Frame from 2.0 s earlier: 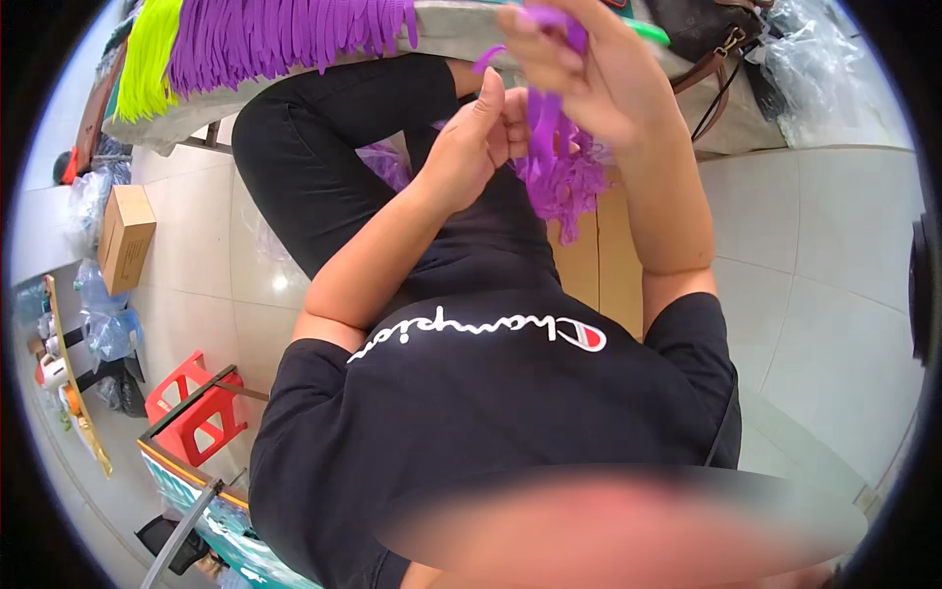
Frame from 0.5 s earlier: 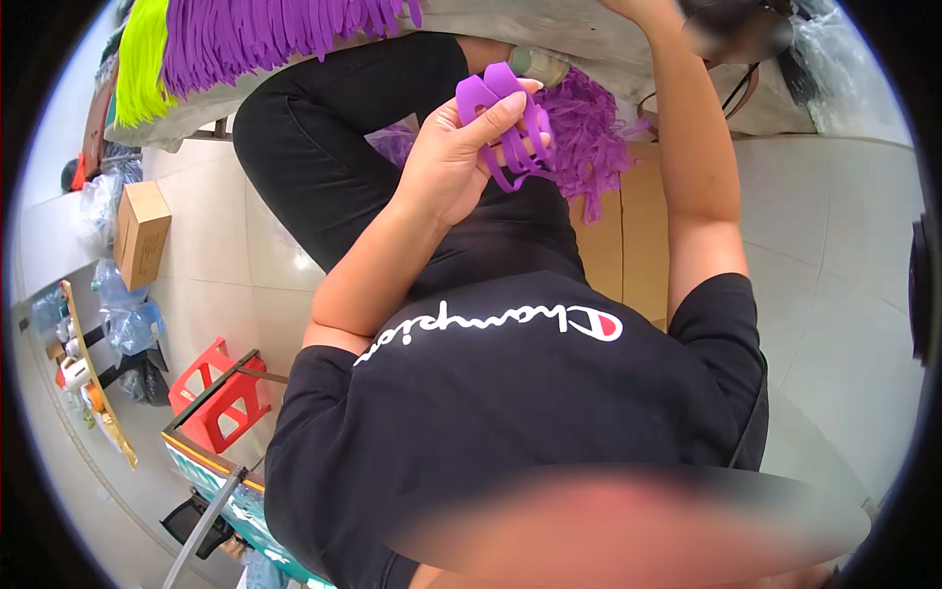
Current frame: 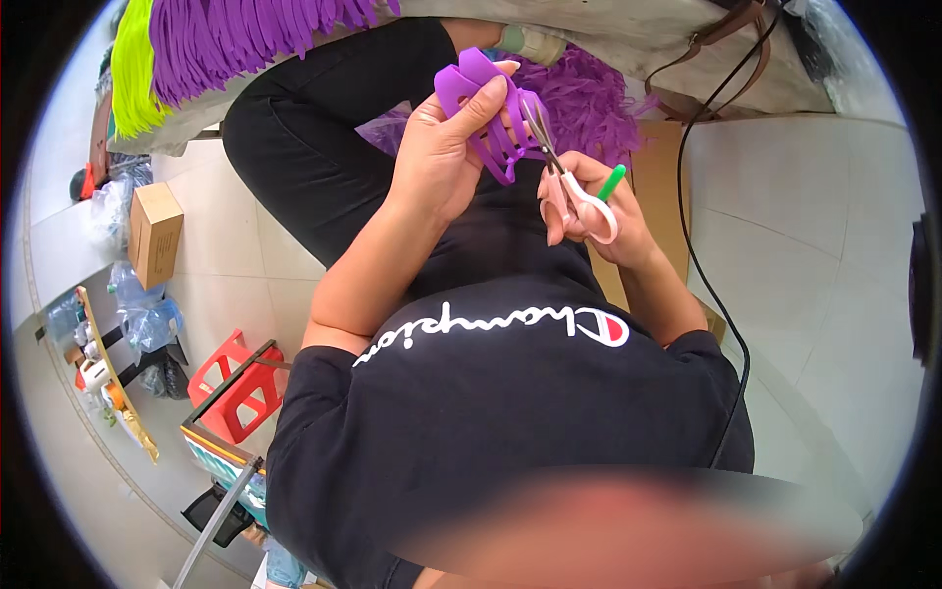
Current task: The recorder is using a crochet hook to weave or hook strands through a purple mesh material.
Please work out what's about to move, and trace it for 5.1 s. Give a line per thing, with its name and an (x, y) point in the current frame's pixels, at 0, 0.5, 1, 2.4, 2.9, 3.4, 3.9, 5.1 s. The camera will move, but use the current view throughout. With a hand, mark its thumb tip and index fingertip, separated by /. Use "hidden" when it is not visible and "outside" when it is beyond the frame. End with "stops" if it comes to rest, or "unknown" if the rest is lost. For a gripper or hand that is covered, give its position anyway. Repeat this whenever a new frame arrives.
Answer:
small bunch of purple straps: (489, 109) (498, 108) (497, 108) (354, 23) (293, 20) outside outside hidden
pink-handled scissors: (567, 184) (565, 169) (564, 163) outside stops
green-handled crochet hook: (609, 183) (607, 171) (608, 173) outside outside hidden hidden (464, 64)
left hand: (495, 78)/(508, 66) (518, 93)/(520, 74) (523, 105)/(526, 81) outside (253, 11)/outside (235, 31)/(276, 14) (193, 2)/outside (382, 154)/(388, 155)
right hand: (575, 208)/(541, 183) (569, 195)/(543, 167) (566, 193)/(545, 161) outside outside unknown

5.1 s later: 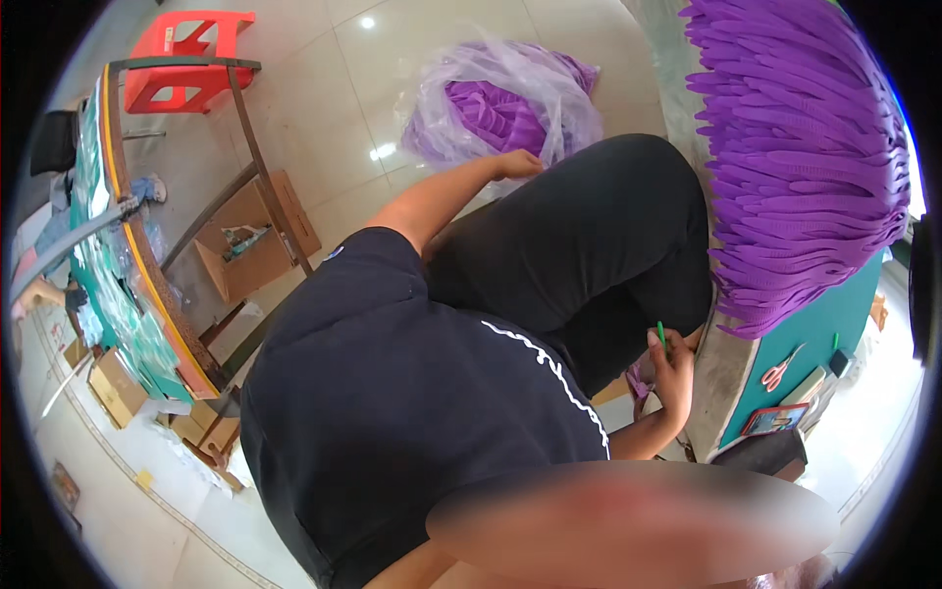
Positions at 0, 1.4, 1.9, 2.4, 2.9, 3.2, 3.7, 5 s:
green-handled crochet hook: (662, 336) (666, 357) (710, 464) (732, 555) (405, 482) (698, 396) (684, 491) (695, 287)
purple mesh sheet: hidden (420, 85) (533, 335) (669, 518) (594, 413) (544, 296) (614, 413) (600, 288)
left hand: (530, 154)/(527, 155) outside unknown
right hand: (653, 332)/(651, 331) (655, 356)/(658, 348) (628, 394)/(611, 383) (735, 547)/(755, 524) (427, 484)/(421, 473) (673, 387)/(693, 364) (667, 485)/(669, 468) (678, 290)/(695, 288)

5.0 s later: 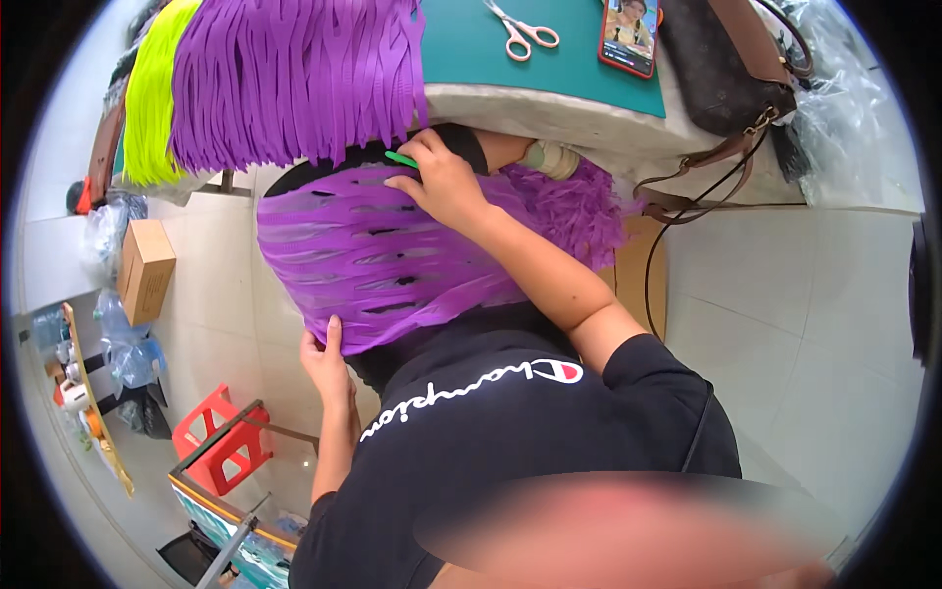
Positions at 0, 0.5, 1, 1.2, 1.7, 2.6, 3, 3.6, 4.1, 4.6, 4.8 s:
green-handled crochet hook: (402, 159) (437, 170) (554, 158) (589, 127) (543, 157) (545, 153) (546, 158) (558, 145) (532, 147) (542, 136) (549, 138)
purple mesh sheet: (390, 250) (426, 241) (450, 216) (457, 207) (464, 198) (448, 203) (451, 204) (450, 195) stops
left hand: (332, 317)/(329, 313) (346, 231)/(346, 210) (390, 199)/(417, 188) (404, 172)/(420, 165) (449, 160)/(464, 157) (456, 168)/(464, 153) (458, 171)/(464, 156) (431, 160)/(431, 149) (429, 157)/(430, 150) (437, 164)/(438, 154) (431, 160)/(434, 159)
right hand: (396, 179)/(407, 157) (424, 188)/(434, 166) (529, 183)/(537, 172) (561, 134)/(550, 159) (517, 158)/(514, 161) (513, 150)/(512, 149) (504, 156)/(508, 151) (523, 144)/(522, 141) (492, 153)/(496, 152) (511, 139)/(512, 136) (517, 134)/(509, 136)

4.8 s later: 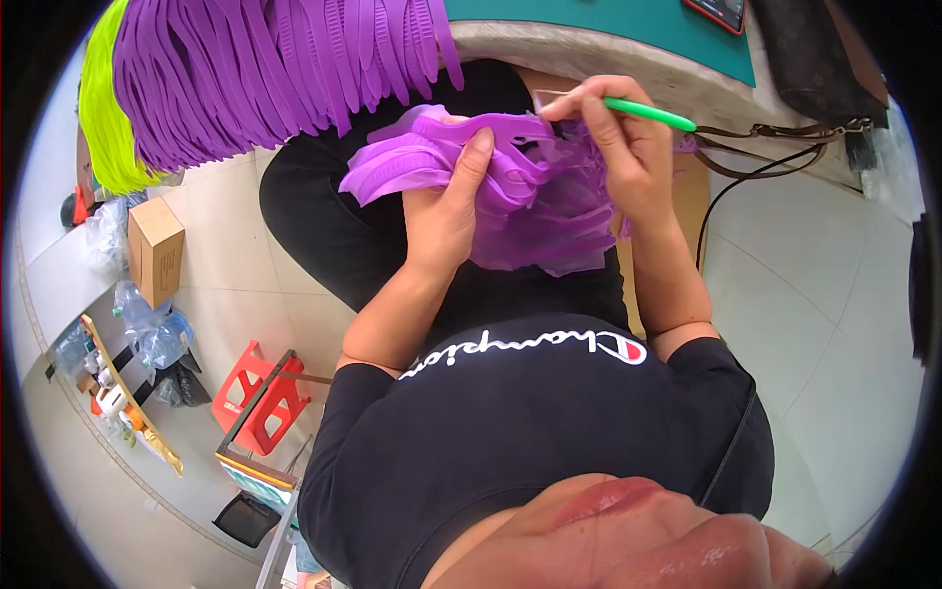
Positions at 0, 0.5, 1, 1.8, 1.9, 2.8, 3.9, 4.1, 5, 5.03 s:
green-handled crochet hook: (633, 109) (598, 147) (585, 155) (623, 188) (600, 194) (825, 245) (599, 160) (595, 180) (750, 192) (786, 204)
purple mesh sheet: (497, 181) (497, 183) (496, 187) (496, 182) (497, 185) (451, 180) (453, 177) (451, 173) (464, 170) (467, 165)
left hand: (477, 133)/(478, 127) (485, 135)/(479, 126) (494, 140)/(490, 133) (483, 134)/(459, 103) (483, 135)/(469, 112) (317, 148)/(356, 120) (478, 168)/(458, 126) (478, 167)/(455, 127) (438, 150)/(431, 125) (420, 146)/(415, 123)
right hand: (591, 100)/(579, 99) (534, 147)/(584, 145) (535, 147)/(578, 150) (569, 143)/(609, 168) (545, 154)/(594, 176) (821, 199)/(824, 204) (560, 157)/(539, 153) (545, 168)/(535, 162) (722, 127)/(737, 132) (766, 139)/(777, 145)

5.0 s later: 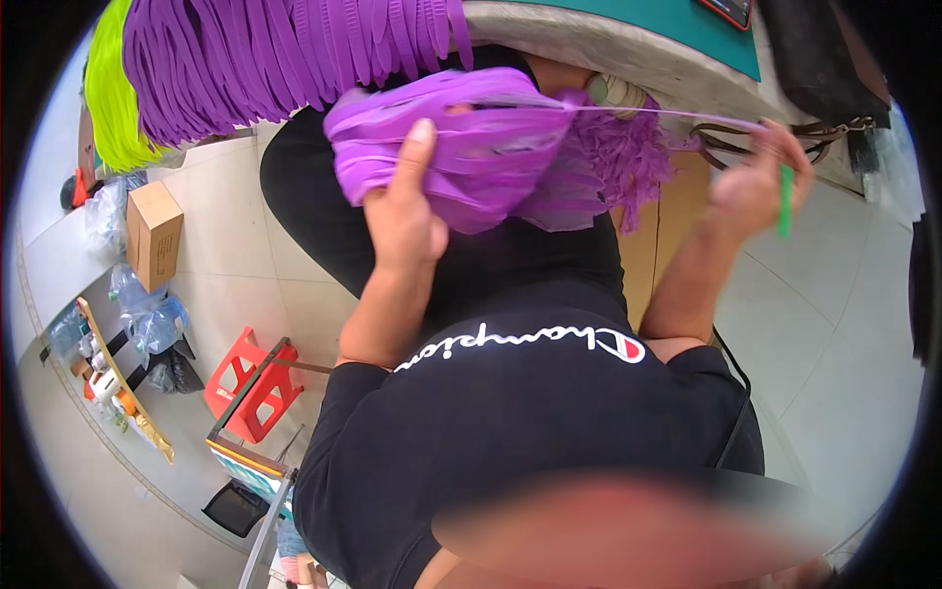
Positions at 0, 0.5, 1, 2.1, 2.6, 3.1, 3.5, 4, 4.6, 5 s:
green-handled crochet hook: (786, 196) (671, 157) (579, 170) hidden (559, 208) (580, 173) (589, 167) (590, 169) (620, 119) (583, 127)
purple mesh sheet: (468, 147) (465, 159) (441, 151) (440, 142) (432, 142) (433, 139) (435, 139) (437, 141) (458, 147) (460, 141)
left hand: (422, 127)/(417, 104) (428, 131)/(432, 105) (476, 136)/(458, 102) (480, 133)/(461, 101) (472, 134)/(456, 114) (478, 133)/(460, 110) (475, 138)/(457, 115) (481, 141)/(465, 120) (486, 143)/(475, 114) (488, 140)/(479, 119)
right hand: (766, 131)/(777, 137) (622, 135)/(615, 120) (526, 159)/(520, 145) unknown

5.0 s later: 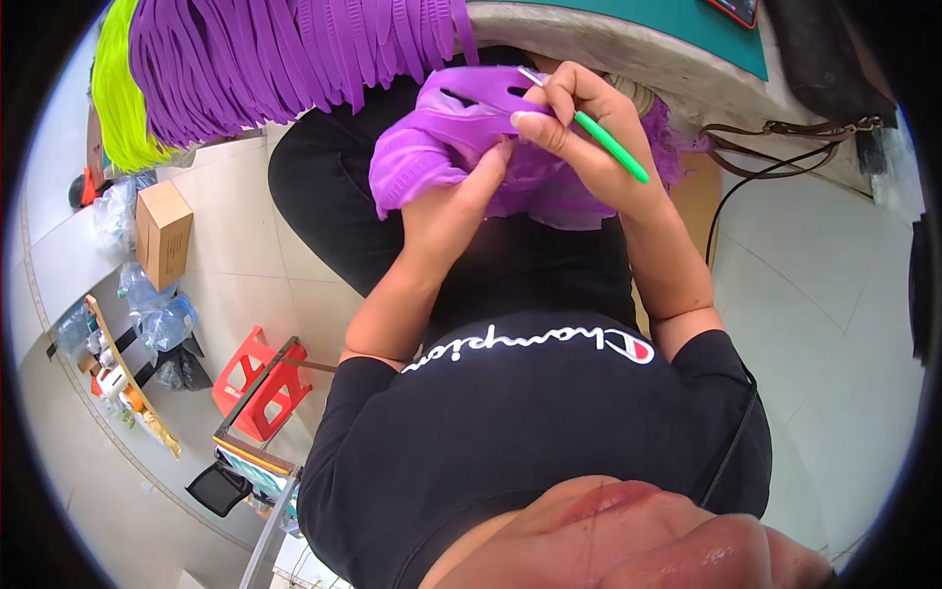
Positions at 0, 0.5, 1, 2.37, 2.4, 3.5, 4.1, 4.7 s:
green-handled crochet hook: (598, 134) (594, 158) (739, 172) (836, 237) (837, 240) (612, 175) (636, 153) (719, 168)
purple mesh sheet: (474, 144) (473, 147) (489, 155) (447, 141) (447, 141) (453, 177) (463, 171) (454, 170)
left hand: (502, 144)/(493, 123) (485, 144)/(488, 128) (413, 164)/(442, 114) (279, 146)/(302, 110) (285, 145)/(309, 107) (413, 194)/(449, 142) (392, 178)/(414, 124) (329, 171)/(352, 119)
right hand: (525, 125)/(568, 122) (525, 151)/(573, 141) (691, 104)/(716, 132) (844, 210)/(839, 222) (837, 200)/(833, 210) (554, 183)/(592, 169) (575, 149)/(615, 143) (706, 131)/(722, 151)

